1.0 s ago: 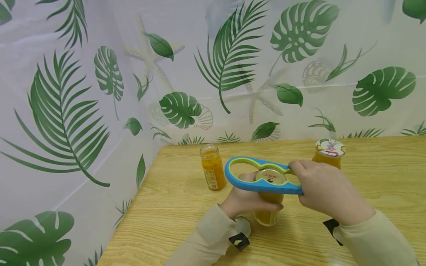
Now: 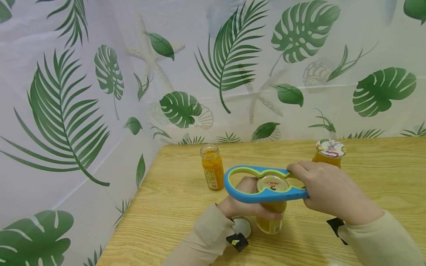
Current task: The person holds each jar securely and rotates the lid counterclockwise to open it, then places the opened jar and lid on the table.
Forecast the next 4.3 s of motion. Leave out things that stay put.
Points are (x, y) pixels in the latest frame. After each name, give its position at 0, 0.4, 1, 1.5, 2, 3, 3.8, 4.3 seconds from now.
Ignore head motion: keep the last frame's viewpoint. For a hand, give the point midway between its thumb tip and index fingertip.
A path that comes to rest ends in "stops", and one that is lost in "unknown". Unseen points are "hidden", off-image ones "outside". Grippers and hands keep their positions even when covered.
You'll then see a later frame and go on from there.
left hand: (285, 191) (283, 196) stops

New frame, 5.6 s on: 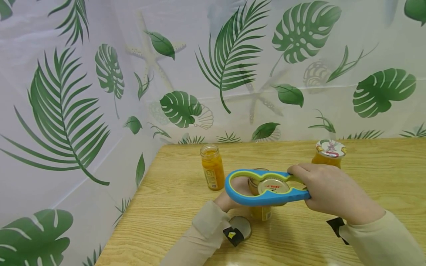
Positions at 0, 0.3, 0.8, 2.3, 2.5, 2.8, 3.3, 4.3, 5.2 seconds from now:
blue and green jar opener: (270, 187) (270, 187) (270, 185) (269, 185) (270, 184) (270, 184) (271, 182) (276, 170) (286, 210)
glass jar of yellow fruit: (260, 198) (259, 195) (259, 193) hidden hidden (267, 169) stops
gold metal lid with red lettering: (273, 188) (273, 188) (273, 186) (272, 186) (273, 185) (272, 185) (274, 183) (280, 180) (284, 203)
right hand: (296, 180) (296, 180) (296, 179) (297, 179) (298, 179) (298, 179) (299, 178) (289, 182) (290, 231)

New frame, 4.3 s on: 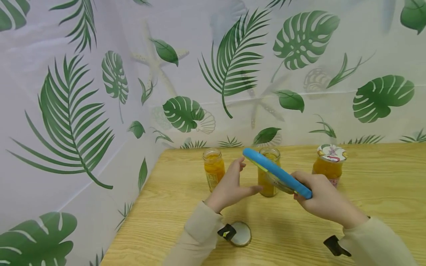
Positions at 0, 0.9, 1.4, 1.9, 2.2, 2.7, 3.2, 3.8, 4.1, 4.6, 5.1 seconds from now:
blue and green jar opener: (278, 174) (289, 213) (284, 221) (286, 222) (286, 223) (287, 225) (286, 227) (284, 228) stops
gold metal lid with red lettering: (282, 184) (286, 207) (280, 214) (280, 215) (280, 216) (280, 217) (279, 217) (278, 218) (277, 220) (278, 220) (281, 227)
left hand: (258, 169) (249, 189) (249, 188) (250, 191) (251, 193) (252, 196) stops
right hand: (291, 186) (293, 235) (290, 240) (289, 239) (289, 239) (288, 238) (288, 233) (288, 236) (290, 235) (289, 229) (288, 232)

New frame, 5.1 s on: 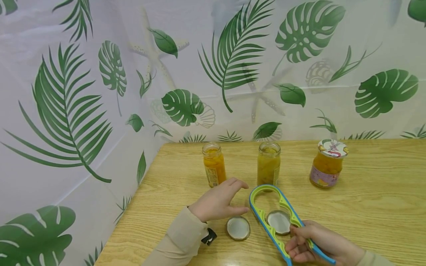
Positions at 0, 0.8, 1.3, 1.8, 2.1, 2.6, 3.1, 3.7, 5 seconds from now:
blue and green jar opener: (281, 222) (281, 222) (285, 214) (294, 195) (302, 165) (325, 149) (339, 141) (358, 132) (345, 132)
left hand: (252, 193) (252, 192) (249, 186) (253, 180) (258, 179) (280, 172) (309, 163) (323, 161) (328, 161)
right hand: (287, 227) (289, 225) (296, 225) (304, 209) (308, 185) (316, 164) unknown

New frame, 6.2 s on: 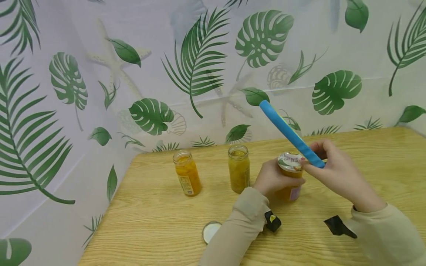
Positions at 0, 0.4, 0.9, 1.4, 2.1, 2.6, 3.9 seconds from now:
blue and green jar opener: (293, 136) (290, 142) (277, 156) (261, 172) (261, 174) (263, 175) (276, 183)
wide jar of orange fruit with purple label: (290, 180) (278, 176) (252, 183) (234, 191) (235, 193) (236, 195) (247, 210)
white lid with colorful print: (292, 161) (277, 155) (252, 162) (235, 165) (236, 169) (237, 171) (249, 183)
left hand: (298, 169) (287, 162) (264, 168) (247, 175) (246, 175) (249, 177) (260, 190)
right hand: (304, 154) (303, 155) (297, 164) (283, 174) (285, 176) (288, 178) (298, 177)

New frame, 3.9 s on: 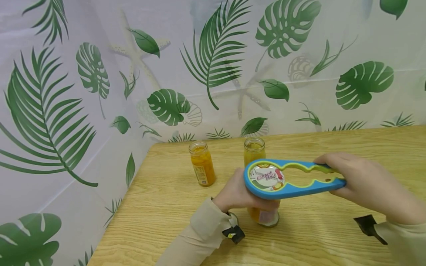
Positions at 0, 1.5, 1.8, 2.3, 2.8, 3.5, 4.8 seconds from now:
blue and green jar opener: (294, 179) (295, 188) (295, 187) (296, 193) (297, 196) (297, 201) (300, 194)
wide jar of orange fruit with purple label: (264, 203) (266, 212) (265, 213) (266, 218) (267, 224) (269, 233) (269, 223)
white lid with colorful print: (266, 177) (268, 188) (268, 188) (269, 194) (271, 200) (271, 208) (274, 197)
left hand: (277, 184) (277, 195) (277, 196) (278, 202) (279, 207) (278, 213) (279, 206)
right hand: (318, 173) (317, 177) (317, 176) (316, 179) (316, 181) (311, 186) (318, 173)

